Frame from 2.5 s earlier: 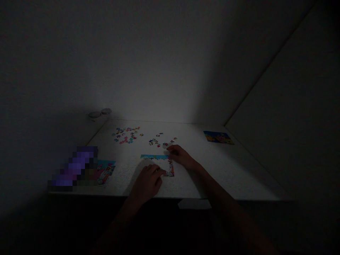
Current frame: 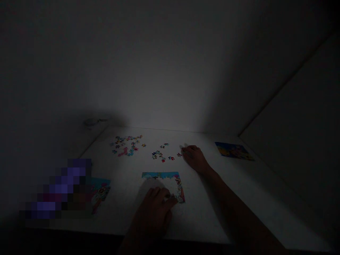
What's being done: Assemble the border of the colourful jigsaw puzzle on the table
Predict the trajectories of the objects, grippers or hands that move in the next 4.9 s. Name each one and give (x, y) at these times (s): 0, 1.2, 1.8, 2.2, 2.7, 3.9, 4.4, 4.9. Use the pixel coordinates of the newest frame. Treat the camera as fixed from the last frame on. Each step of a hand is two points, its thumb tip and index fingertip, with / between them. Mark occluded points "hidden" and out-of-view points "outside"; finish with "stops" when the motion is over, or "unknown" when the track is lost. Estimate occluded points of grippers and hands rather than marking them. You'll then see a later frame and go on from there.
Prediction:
colourful jigsaw edge piece: (183, 149) (174, 186) (169, 184) (167, 188) (166, 197) (172, 199) (174, 201) hidden
left hand: (167, 212)/(178, 203) (162, 201)/(169, 198) (165, 197)/(167, 186) (163, 195)/(169, 191) (162, 199)/(165, 199) (168, 201)/(170, 199) (167, 203)/(170, 199) (161, 197)/(165, 200)
right hand: (184, 153)/(181, 150) (176, 188)/(175, 186) (172, 187)/(169, 186) (175, 173)/(173, 171) (177, 196)/(168, 173) (177, 197)/(166, 172) (177, 175)/(176, 165) (175, 206)/(171, 195)

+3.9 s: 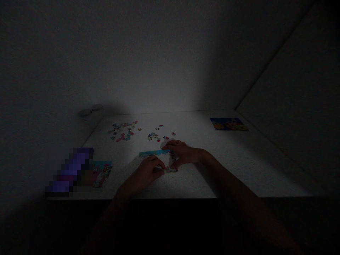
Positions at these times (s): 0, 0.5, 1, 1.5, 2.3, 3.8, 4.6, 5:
left hand: (163, 172)/(165, 171) (162, 173)/(165, 170) (156, 170)/(160, 171) (153, 168)/(157, 165) (151, 163)/(154, 154) (147, 165)/(148, 154) stops
right hand: (171, 169)/(161, 150) (170, 151)/(169, 143) (168, 175)/(164, 167) (168, 185)/(161, 176) (169, 180)/(163, 173) (172, 166)/(170, 162) (167, 168)/(169, 157) (167, 168)/(169, 156)

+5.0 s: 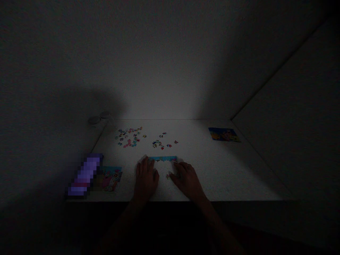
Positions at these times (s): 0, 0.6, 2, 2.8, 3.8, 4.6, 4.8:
colourful jigsaw edge piece: (160, 144) (160, 144) (160, 144) (158, 141) (162, 145) (159, 170) (160, 171)
left hand: (154, 171)/(154, 161) (154, 171)/(154, 161) (149, 149)/(153, 146) (148, 148)/(153, 145) (148, 146)/(153, 144) (149, 148)/(154, 147) (151, 155)/(155, 154)

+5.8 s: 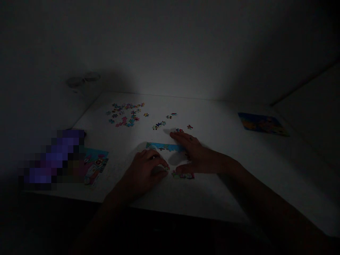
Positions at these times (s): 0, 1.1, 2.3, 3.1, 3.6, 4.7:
colourful jigsaw edge piece: (167, 169) (171, 174) (173, 173) stops
left hand: (164, 174)/(167, 169) (169, 177)/(169, 173) (171, 177)/(169, 175) (171, 177)/(169, 175) (171, 178)/(167, 176) (168, 178)/(168, 178)
right hand: (177, 174)/(171, 135) (177, 178)/(168, 141) (177, 178)/(168, 142) (176, 178)/(168, 142) (176, 177)/(168, 142) (197, 161)/(193, 149)

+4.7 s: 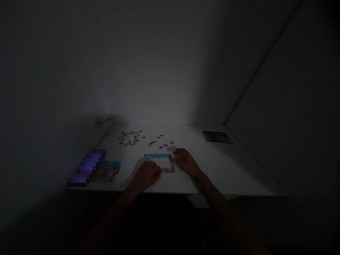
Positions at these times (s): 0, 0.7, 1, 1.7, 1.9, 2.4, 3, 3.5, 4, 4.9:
left hand: (159, 173)/(160, 174) (156, 172)/(161, 171) (156, 172)/(162, 171) (157, 172)/(162, 171) (157, 173)/(162, 172) (156, 173)/(162, 173) (157, 174)/(163, 171) (158, 173)/(164, 169) (178, 166)/(183, 163) (145, 143)/(150, 141)
right hand: (175, 160)/(173, 154) (170, 179)/(165, 172) (170, 179)/(165, 171) (170, 177)/(166, 170) (172, 176)/(168, 171) (174, 176)/(171, 173) (176, 147)/(174, 146) (173, 142)/(172, 142) stops

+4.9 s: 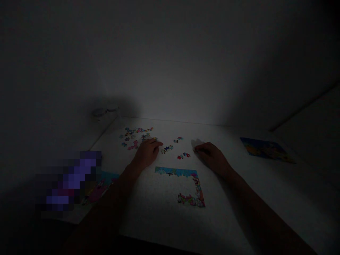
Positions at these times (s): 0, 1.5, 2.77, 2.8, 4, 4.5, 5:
small multicoloured jigsaw piece: (164, 151) (164, 151) (164, 151) (165, 151) (164, 151) (157, 151) (149, 162)
left hand: (157, 147)/(163, 146) (160, 152)/(162, 152) (162, 153)/(163, 153) (161, 153)/(163, 153) (162, 152)/(165, 151) (157, 153)/(159, 153) (146, 165)/(150, 165)
right hand: (198, 152)/(195, 152) (198, 150)/(196, 150) (199, 151)/(196, 151) (199, 151)/(196, 151) (199, 151)/(196, 151) (200, 152)/(195, 152) (209, 159)/(204, 156)

